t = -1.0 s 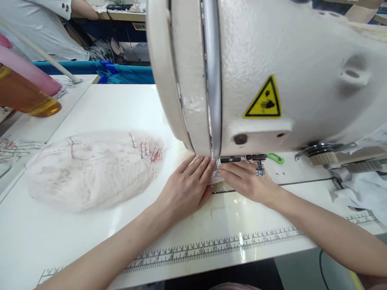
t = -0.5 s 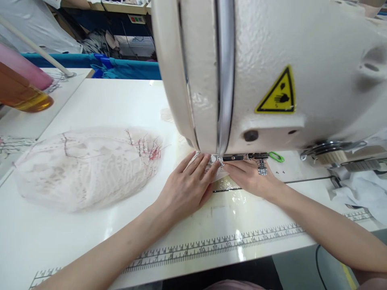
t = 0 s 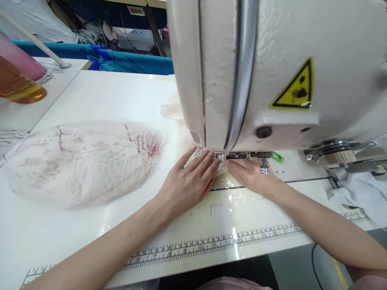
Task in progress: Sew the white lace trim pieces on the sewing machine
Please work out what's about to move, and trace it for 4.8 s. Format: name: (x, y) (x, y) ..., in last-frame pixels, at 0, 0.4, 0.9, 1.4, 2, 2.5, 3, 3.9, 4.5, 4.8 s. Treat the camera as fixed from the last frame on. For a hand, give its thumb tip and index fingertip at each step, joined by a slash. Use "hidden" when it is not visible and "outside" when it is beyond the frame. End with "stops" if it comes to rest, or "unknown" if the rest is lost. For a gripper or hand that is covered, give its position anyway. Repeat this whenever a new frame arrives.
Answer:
white lace piece: (209, 158) (205, 158) (208, 161) (206, 162) (207, 173) (207, 178) (208, 178) (211, 177) (214, 177) (206, 161)
left hand: (214, 175)/(219, 162) (210, 172)/(213, 170) (207, 173)/(209, 165) (210, 177)/(208, 182) (212, 183)/(219, 167) (203, 183)/(218, 164) (204, 183)/(217, 162) (213, 183)/(217, 159) (212, 182)/(221, 161) (216, 183)/(224, 175)
right hand: (235, 163)/(228, 165) (232, 168)/(220, 170) (228, 171)/(221, 175) (223, 179)/(217, 187) (220, 187)/(214, 190) (218, 190)/(212, 192) (218, 187)/(215, 190) (230, 174)/(224, 178) (236, 170)/(230, 170) (233, 172)/(227, 175)

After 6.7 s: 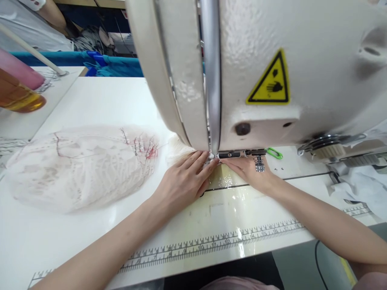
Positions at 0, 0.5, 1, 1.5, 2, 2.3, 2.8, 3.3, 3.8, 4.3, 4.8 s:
white lace piece: (189, 151) (186, 149) (186, 150) (184, 151) (184, 149) (189, 143) (198, 137) (198, 146) stops
white lace piece: (82, 168) (82, 168) (82, 168) (82, 168) (82, 168) (82, 168) (82, 168) (92, 172) (94, 173) (115, 230) (215, 201)
left hand: (207, 176)/(217, 160) (209, 171)/(217, 159) (210, 173)/(216, 159) (211, 171)/(214, 158) (210, 171)/(214, 157) (210, 172)/(213, 156) (201, 136)/(201, 141) (117, 170)/(102, 147) (46, 173)/(55, 169) (90, 174)/(101, 172) (225, 198)/(231, 181)
right hand: (227, 162)/(216, 157) (226, 162)/(224, 158) (223, 170)/(219, 162) (221, 172)/(218, 159) (225, 169)/(220, 159) (229, 164)/(225, 158) (231, 163)/(229, 158) unknown

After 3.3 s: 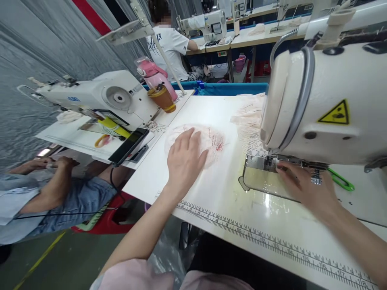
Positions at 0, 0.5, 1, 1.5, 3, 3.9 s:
white lace piece: (195, 146) (194, 147) (206, 178) (260, 194) (257, 188) (257, 182)
left hand: (206, 148)/(204, 134) (185, 140)/(186, 139) (213, 142)/(211, 144) (269, 195)/(279, 183) (270, 182)/(273, 165) (265, 212)/(263, 194)

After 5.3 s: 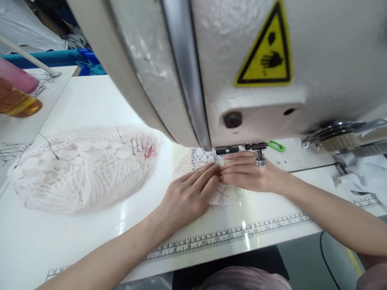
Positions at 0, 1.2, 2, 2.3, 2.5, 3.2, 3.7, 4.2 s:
white lace piece: (206, 176) (204, 170) (203, 164) (203, 164) (203, 163) (203, 160) (200, 157) (200, 156)
left hand: (210, 186)/(219, 178) (206, 183)/(212, 182) (204, 175)/(213, 167) (209, 176)/(219, 160) (212, 177)/(220, 161) (215, 171)/(220, 158) (212, 173)/(215, 170) (208, 171)/(215, 159)
right hand: (228, 179)/(225, 181) (223, 175)/(218, 178) (226, 169)/(214, 171) (230, 166)/(218, 168) (232, 165)/(221, 165) (228, 158)/(224, 159) (228, 165)/(217, 166) (223, 169)/(214, 171)

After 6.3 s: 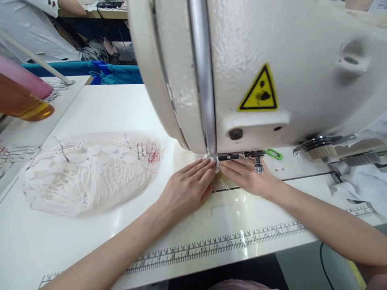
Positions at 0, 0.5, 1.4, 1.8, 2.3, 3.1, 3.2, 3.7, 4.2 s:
white lace piece: (201, 163) (204, 162) (201, 162) (201, 161) (200, 161) (197, 151) (197, 151) (194, 158) (192, 157)
left hand: (213, 178)/(217, 173) (209, 176)/(212, 175) (212, 181)/(217, 169) (214, 180)/(217, 165) (218, 182)/(220, 165) (221, 179)/(219, 163) (220, 180)/(221, 165) (217, 178)/(217, 163) (217, 176)/(216, 160)
right hand: (236, 167)/(222, 168) (223, 172)/(215, 171) (229, 176)/(217, 176) (232, 173)/(219, 174) (236, 169)/(223, 168) (234, 168)/(222, 165) (235, 168)/(222, 164) (236, 167)/(223, 160) (235, 169)/(219, 160)

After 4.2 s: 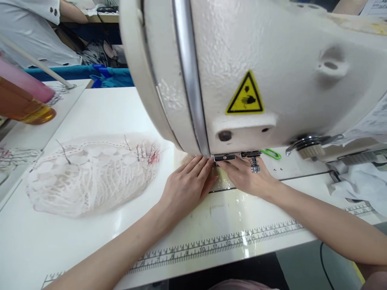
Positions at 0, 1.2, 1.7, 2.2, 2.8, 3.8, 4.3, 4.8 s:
white lace piece: (93, 176) (101, 175) (39, 183) (220, 204) (213, 196) (207, 194) (208, 186) (203, 176)
left hand: (216, 177)/(215, 161) (121, 175)/(127, 165) outside/(34, 162) (229, 208)/(232, 193) (213, 181)/(220, 164) (210, 176)/(219, 161) (211, 196)/(221, 177) (195, 200)/(202, 183)
right hand: (234, 169)/(218, 161) (231, 164)/(234, 165) (230, 163)/(234, 164) (231, 164)/(230, 164) (233, 170)/(224, 170) (233, 168)/(219, 165) (234, 167)/(223, 168) (231, 173)/(224, 175)

